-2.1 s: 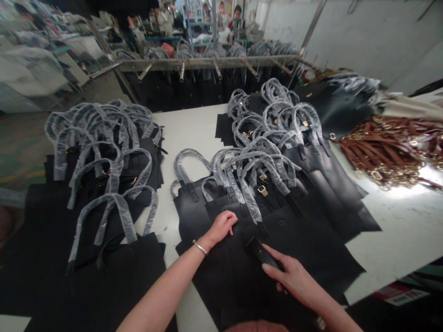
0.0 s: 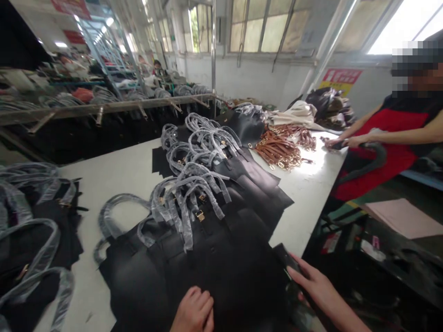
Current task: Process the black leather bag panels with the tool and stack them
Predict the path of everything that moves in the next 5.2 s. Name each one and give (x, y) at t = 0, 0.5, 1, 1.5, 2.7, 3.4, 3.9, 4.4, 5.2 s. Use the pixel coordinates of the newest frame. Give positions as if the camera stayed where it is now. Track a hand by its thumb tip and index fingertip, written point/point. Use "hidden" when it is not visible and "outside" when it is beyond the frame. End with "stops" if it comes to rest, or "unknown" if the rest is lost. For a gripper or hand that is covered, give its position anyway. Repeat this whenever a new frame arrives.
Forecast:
black handheld trimmer with hose: (293, 270) (261, 248) (249, 247) (244, 247) (229, 249) (214, 260) (233, 259) (223, 263) (252, 251)
black leather bag panel with wrapped handle and buckle strap: (225, 277) (225, 277) (225, 277) (225, 277) (225, 277) (225, 277) (225, 277) (225, 277) (213, 284)
right hand: (289, 265)/(286, 253) (249, 234)/(246, 230) (242, 242)/(240, 233) (235, 240)/(234, 232) (228, 258)/(228, 240) (213, 267)/(211, 252) (233, 264)/(233, 248) (224, 270)/(224, 256) (251, 255)/(252, 244)

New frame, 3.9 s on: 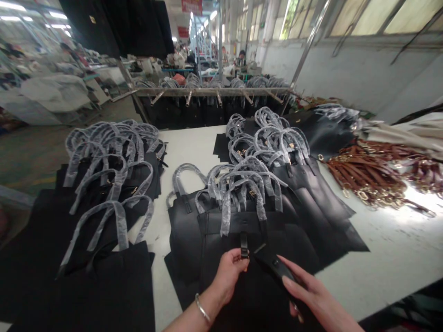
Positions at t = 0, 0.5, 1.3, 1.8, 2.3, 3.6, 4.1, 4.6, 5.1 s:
black handheld trimmer with hose: (278, 267) (267, 265) (297, 273) (313, 284) (321, 301) (271, 282) (252, 271) (246, 265) (246, 266)
black leather bag panel with wrapped handle and buckle strap: (249, 278) (249, 278) (248, 277) (242, 269) hidden (245, 287) stops
left hand: (254, 262)/(253, 256) (250, 262)/(255, 257) (213, 244)/(207, 249) (203, 231)/(197, 239) unknown
right hand: (282, 273)/(277, 257) (271, 274)/(266, 259) (298, 277)/(297, 266) (317, 292)/(313, 278) (324, 313)/(320, 291) (269, 286)/(266, 271) (250, 271)/(249, 257) (243, 267)/(243, 253) (242, 269)/(243, 255)

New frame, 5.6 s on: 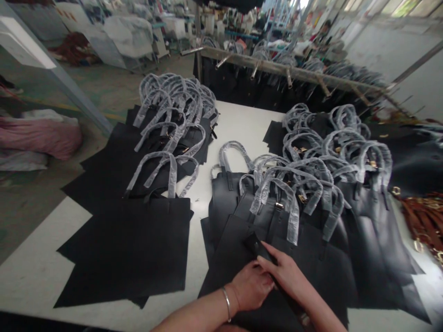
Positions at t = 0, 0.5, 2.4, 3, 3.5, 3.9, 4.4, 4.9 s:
black handheld trimmer with hose: (264, 255) (249, 247) (300, 268) (347, 279) (346, 268) (335, 272) (333, 261) (314, 257)
black leather bag panel with wrapped handle and buckle strap: (271, 275) (271, 275) (146, 247) (168, 214) stops
left hand: (270, 290)/(274, 284) (270, 289)/(275, 277) (134, 192)/(120, 192) (284, 237)/(290, 225) (287, 245)/(291, 234) (283, 259)/(286, 247) stops
right hand: (259, 256)/(257, 241) (247, 251)/(248, 235) (302, 277)/(299, 261) (349, 268)/(340, 261) (347, 263)/(339, 255) (334, 258)/(324, 254) (334, 251)/(326, 247) (316, 254)/(310, 245)

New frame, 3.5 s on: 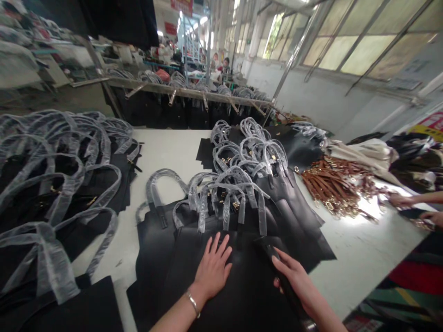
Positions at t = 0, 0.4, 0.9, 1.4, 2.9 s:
black handheld trimmer with hose: (275, 260) (271, 267) (267, 258) (253, 263) (229, 252)
left hand: (232, 263)/(233, 249) (232, 281)/(232, 265) (232, 281)/(232, 265) (230, 283)/(232, 269) (228, 299)/(233, 292)
right hand: (272, 256)/(271, 248) (266, 256)/(263, 253) (264, 249)/(262, 245) (251, 261)/(250, 251) (226, 258)/(231, 242)

